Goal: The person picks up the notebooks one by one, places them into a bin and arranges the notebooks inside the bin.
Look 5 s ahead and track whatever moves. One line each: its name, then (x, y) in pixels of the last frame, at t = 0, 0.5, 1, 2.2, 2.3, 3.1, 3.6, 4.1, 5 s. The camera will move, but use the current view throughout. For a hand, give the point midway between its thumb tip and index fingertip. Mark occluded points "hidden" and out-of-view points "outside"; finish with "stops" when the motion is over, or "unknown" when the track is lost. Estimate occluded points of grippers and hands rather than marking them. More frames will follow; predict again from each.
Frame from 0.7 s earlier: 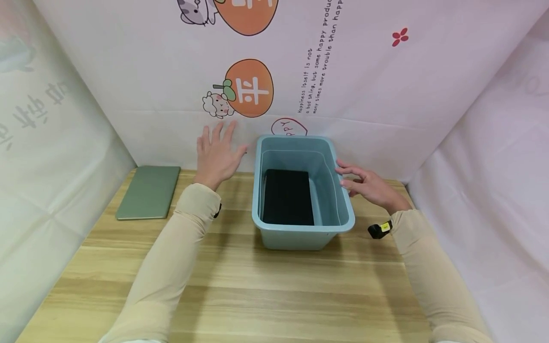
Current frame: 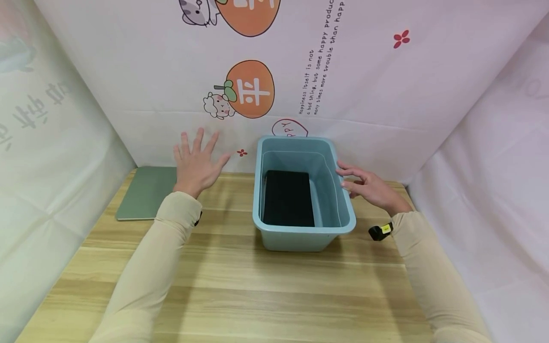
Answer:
left hand: (229, 142) (213, 148) (190, 151) (145, 172) (144, 174) (140, 190) (139, 205) (140, 210) (136, 200)

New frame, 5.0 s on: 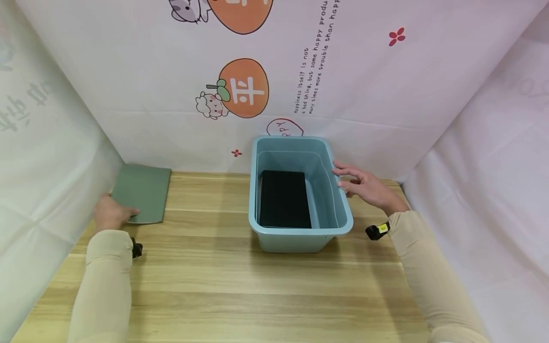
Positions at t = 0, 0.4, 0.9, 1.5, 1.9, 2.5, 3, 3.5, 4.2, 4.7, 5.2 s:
green notebook: (141, 193) (141, 194) (142, 193) (141, 196) (142, 195) (141, 190) (139, 183) (141, 176) (144, 164) (154, 155) (165, 151)
left hand: (127, 203) (120, 198) (117, 197) (119, 197) (120, 195) (118, 193) (118, 188) (120, 183) (120, 170) (127, 163) (135, 157)

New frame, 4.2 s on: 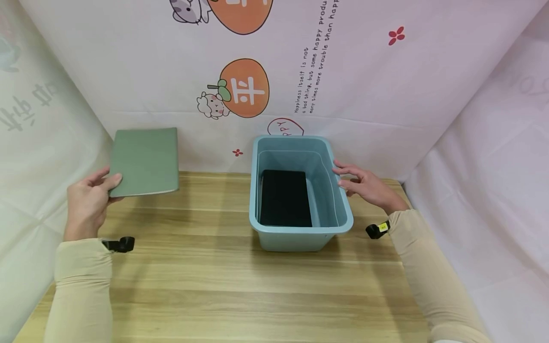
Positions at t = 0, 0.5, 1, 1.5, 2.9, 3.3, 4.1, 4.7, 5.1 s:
green notebook: (145, 162) (153, 153) (162, 149) (176, 145) (241, 140) (249, 136) (268, 127) (277, 135) (284, 153)
left hand: (122, 170) (129, 162) (137, 156) (151, 152) (218, 141) (226, 133) (246, 121) (256, 126) (268, 138)

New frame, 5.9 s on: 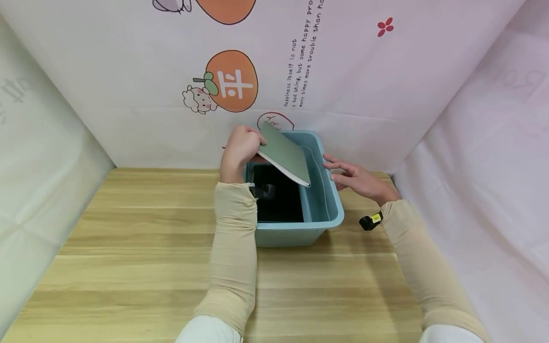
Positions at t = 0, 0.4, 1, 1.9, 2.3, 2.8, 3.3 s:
green notebook: (283, 153) (286, 159) (283, 171) (280, 185) (282, 191) stops
left hand: (272, 141) (274, 148) (283, 159) (277, 167) (277, 181) (281, 174) (271, 149)

